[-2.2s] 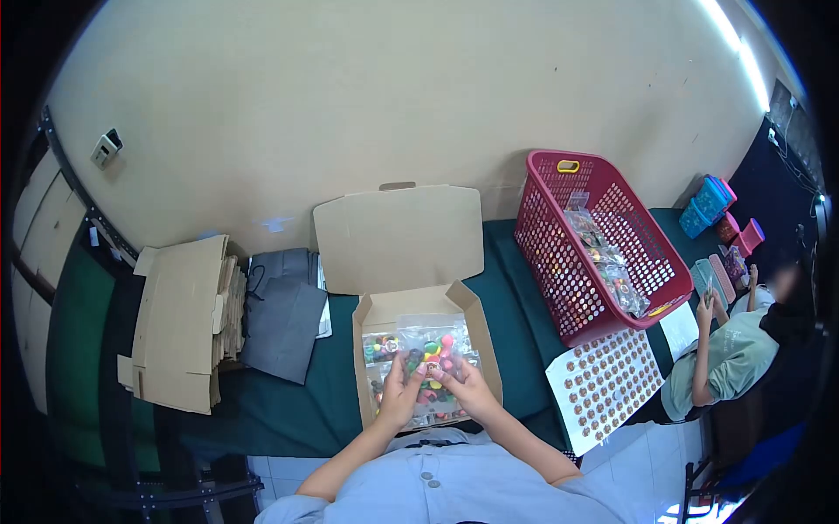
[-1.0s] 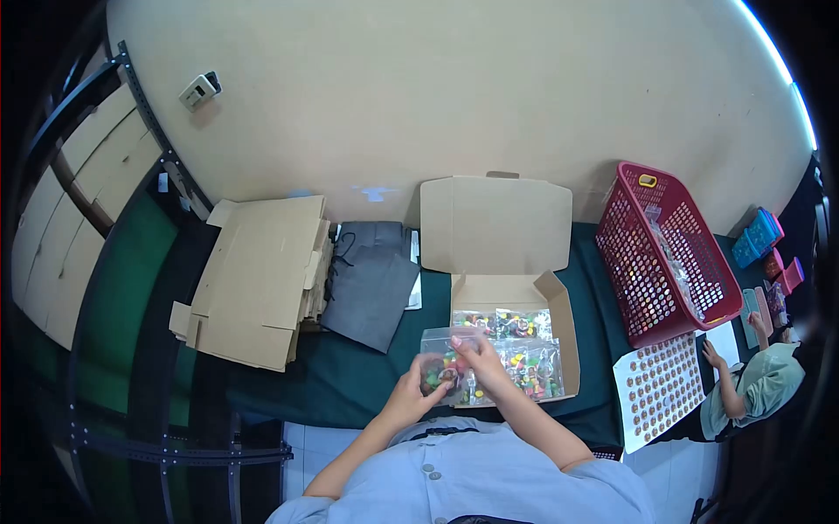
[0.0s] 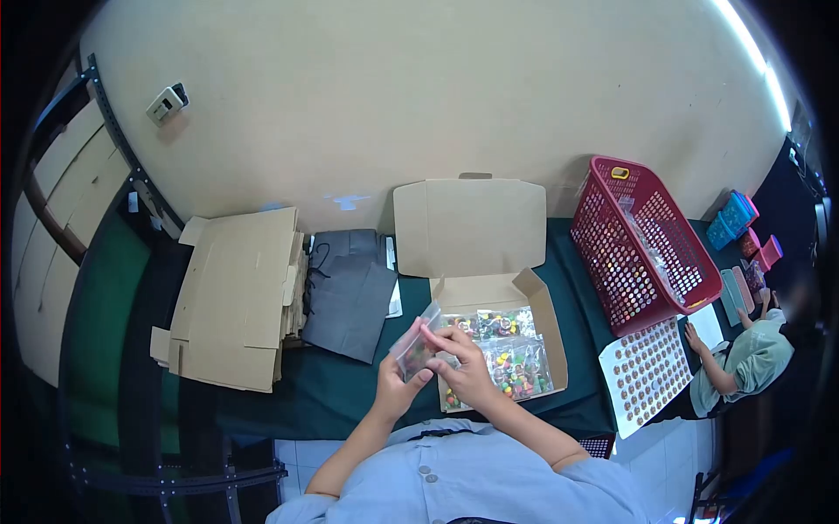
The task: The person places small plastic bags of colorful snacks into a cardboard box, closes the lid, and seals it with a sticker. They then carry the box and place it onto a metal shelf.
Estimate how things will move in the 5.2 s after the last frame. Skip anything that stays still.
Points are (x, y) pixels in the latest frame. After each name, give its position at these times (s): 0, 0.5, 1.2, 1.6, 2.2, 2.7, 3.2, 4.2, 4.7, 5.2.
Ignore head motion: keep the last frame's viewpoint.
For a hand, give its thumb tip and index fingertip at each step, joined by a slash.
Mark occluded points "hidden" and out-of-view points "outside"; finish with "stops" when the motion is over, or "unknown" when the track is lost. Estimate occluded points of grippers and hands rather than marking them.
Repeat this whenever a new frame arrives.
clear zip bag of colorful candies: (418, 345) (458, 376) (459, 370) (443, 360) (465, 371) (461, 372) (477, 359) (477, 359) (477, 359) hidden
clear zip bag of colorful candies: hidden hidden hidden hidden hidden hidden hidden (645, 277) (665, 246) (686, 246)
left hand: (425, 361)/(423, 329) (432, 365)/(442, 344) (438, 350)/(447, 347) (413, 333)/(428, 327) (479, 401)/(483, 381) (476, 397)/(477, 382) (543, 354)/(547, 323) (645, 294)/(640, 286) (653, 292)/(658, 279) (656, 277)/(667, 255)
right hand: (424, 370)/(422, 334) (473, 343)/(461, 340) (463, 340)/(463, 342) (476, 355)/(470, 339) (509, 382)/(520, 351) (496, 390)/(506, 362) (583, 313)/(605, 285) (649, 298)/(647, 293) (675, 272)/(673, 264) (694, 283)/(696, 272)

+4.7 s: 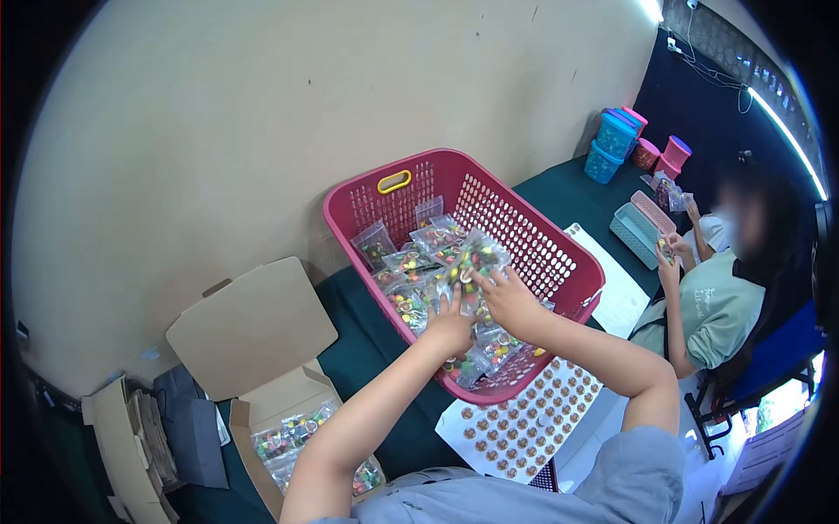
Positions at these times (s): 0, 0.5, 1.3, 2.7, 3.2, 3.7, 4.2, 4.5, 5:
clear zip bag of colorful candies: (472, 271) (426, 340) (233, 497) (229, 488) (223, 488) (234, 504) (238, 519) (216, 487) (236, 500)
left hand: (468, 348)/(479, 319) (387, 403)/(397, 362) (238, 505)/(237, 488) (246, 509)/(230, 485) (223, 503)/(224, 488) (231, 507)/(228, 489) (214, 499)/(231, 499) (218, 507)/(213, 482) (228, 503)/(231, 493)
right hand: (497, 309)/(492, 296) (454, 412)/(455, 391) (242, 515)/(241, 495) (228, 494)/(234, 486) (231, 498)/(234, 490) (237, 499)/(239, 496) (240, 506)/(243, 504) (229, 500)/(225, 489) (230, 496)/(232, 480)

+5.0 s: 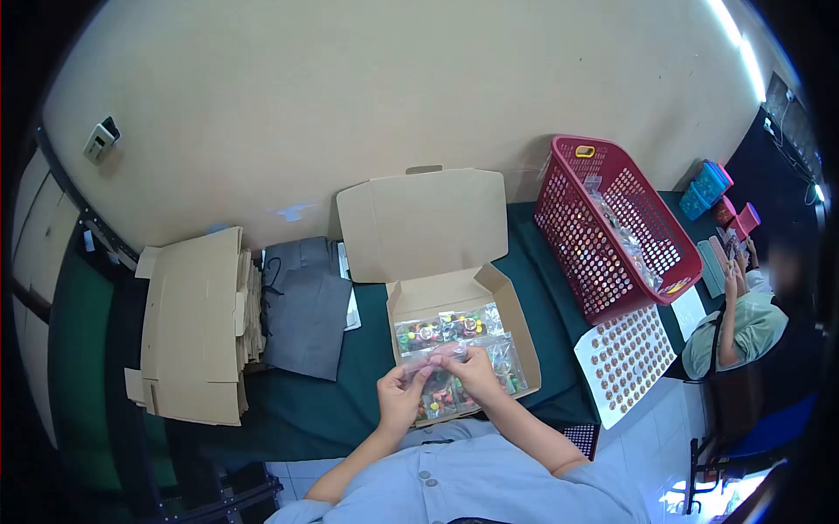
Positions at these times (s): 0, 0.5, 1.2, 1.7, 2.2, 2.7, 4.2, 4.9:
clear zip bag of colorful candies: (437, 368) (450, 354) (448, 381) (447, 372) (437, 361) (461, 363) (489, 372) (545, 363)
left hand: (429, 369)/(429, 360) (404, 354)/(407, 337) (439, 373)/(436, 359) (449, 380)/(441, 350) (443, 372)/(431, 349) (452, 376)/(446, 352) (468, 373)/(469, 370) (651, 276)/(653, 275)
right hand: (436, 360)/(434, 345) (477, 338)/(455, 338) (455, 359)/(449, 355) (474, 344)/(458, 338) (450, 368)/(441, 356) (468, 351)/(463, 355) (524, 366)/(536, 339) (691, 269)/(701, 255)

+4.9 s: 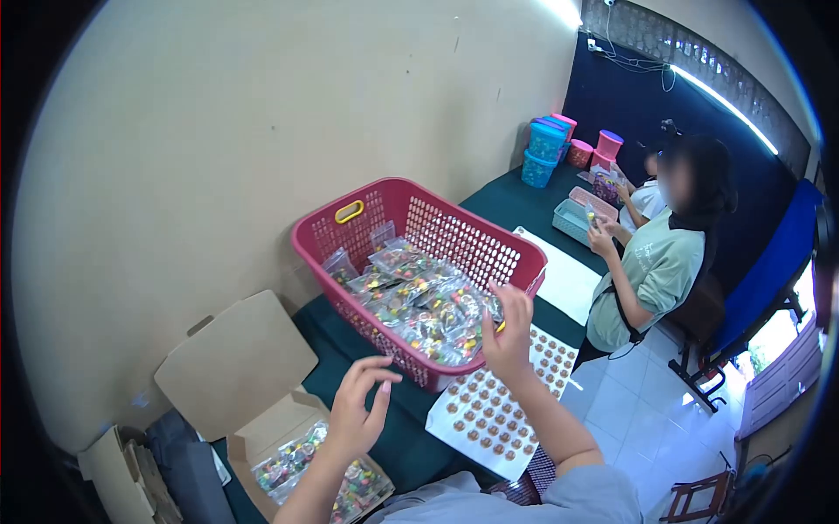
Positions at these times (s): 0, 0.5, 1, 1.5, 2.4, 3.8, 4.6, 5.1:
clear zip bag of colorful candies: hidden (465, 306) (445, 302) (409, 281) (285, 497) (269, 493) (288, 506) (291, 522)
left hand: (388, 385)/(395, 380) (428, 305)/(427, 302) (439, 317)/(434, 312) (402, 300)/(405, 290) (284, 501)/(275, 488) (292, 510)/(261, 489) outside/(277, 494) (257, 507)/(268, 503)
right hand: (488, 314)/(495, 287) (467, 283)/(461, 273) (463, 309)/(449, 288) (412, 292)/(432, 226) (287, 490)/(280, 481) (266, 498)/(261, 483) (277, 480)/(275, 477) (275, 492)/(265, 485)

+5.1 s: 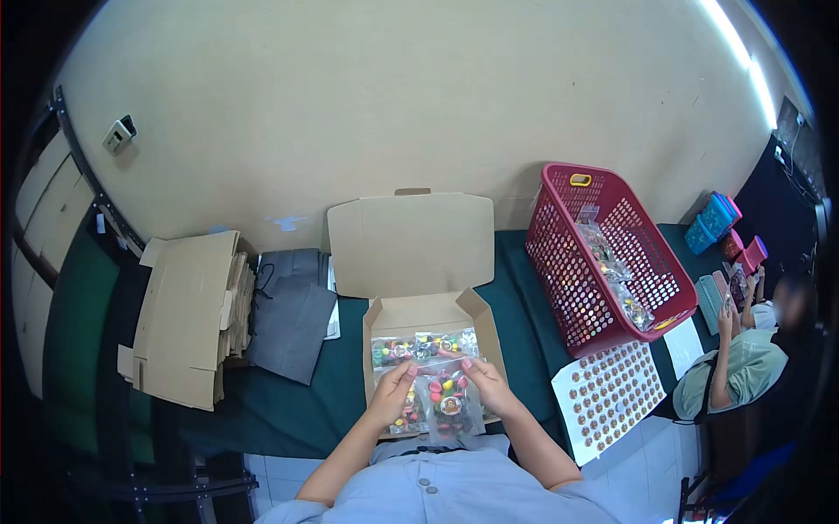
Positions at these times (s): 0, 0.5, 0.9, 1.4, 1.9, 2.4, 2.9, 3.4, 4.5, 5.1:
clear zip bag of colorful candies: (450, 398) (447, 386) (447, 375) (445, 375) (450, 384) (436, 379) (429, 365) (402, 350) (422, 371) (539, 355)
left hand: (417, 370)/(425, 372) (446, 390)/(444, 375) (429, 377)/(434, 374) (435, 374)/(436, 359) (449, 391)/(448, 369) (436, 388)/(432, 366) (410, 376)/(404, 356) (414, 364)/(402, 342) (407, 389)/(405, 372) (598, 321)/(607, 297)
right hand: (462, 361)/(443, 353) (452, 367)/(464, 343) (472, 358)/(459, 363) (446, 359)/(446, 341) (480, 346)/(463, 336) (445, 377)/(441, 369) (468, 359)/(464, 360) (423, 386)/(410, 386) (444, 363)/(446, 348) (627, 334)/(628, 332)

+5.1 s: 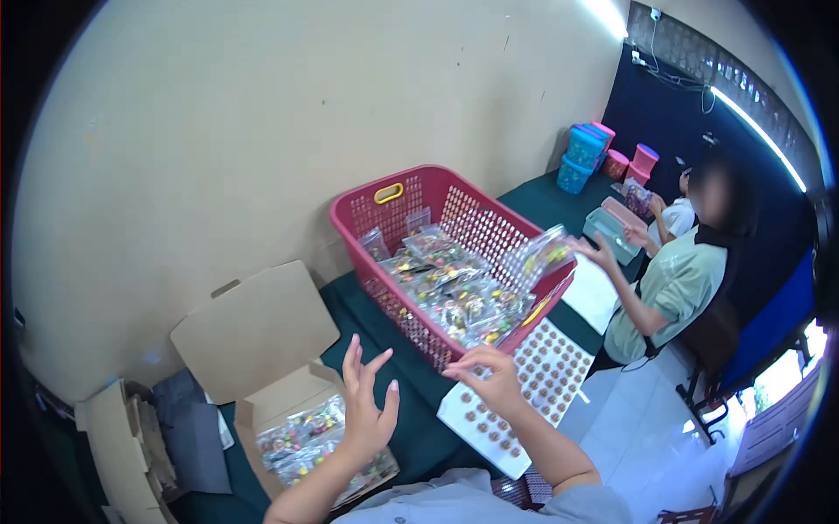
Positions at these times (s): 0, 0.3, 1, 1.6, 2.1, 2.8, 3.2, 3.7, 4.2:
clear zip bag of colorful candies: hidden hidden hidden hidden (453, 278) (317, 374) (269, 476) (251, 476) (237, 474)
left hand: (393, 384)/(392, 354) (467, 304)/(470, 284) (442, 346)/(440, 339) (442, 334)/(438, 330) (443, 297)/(437, 289) (315, 389)/(313, 374) (266, 478)/(262, 467) (244, 478)/(242, 467) (226, 474)/(227, 465)
right hand: (454, 374)/(454, 371) (529, 284)/(523, 299) (498, 325)/(470, 335) (476, 324)/(449, 318) (476, 283)/(469, 287) (347, 439)/(336, 420) (268, 478)/(265, 458) (256, 468)/(253, 464) (240, 471)/(240, 465)

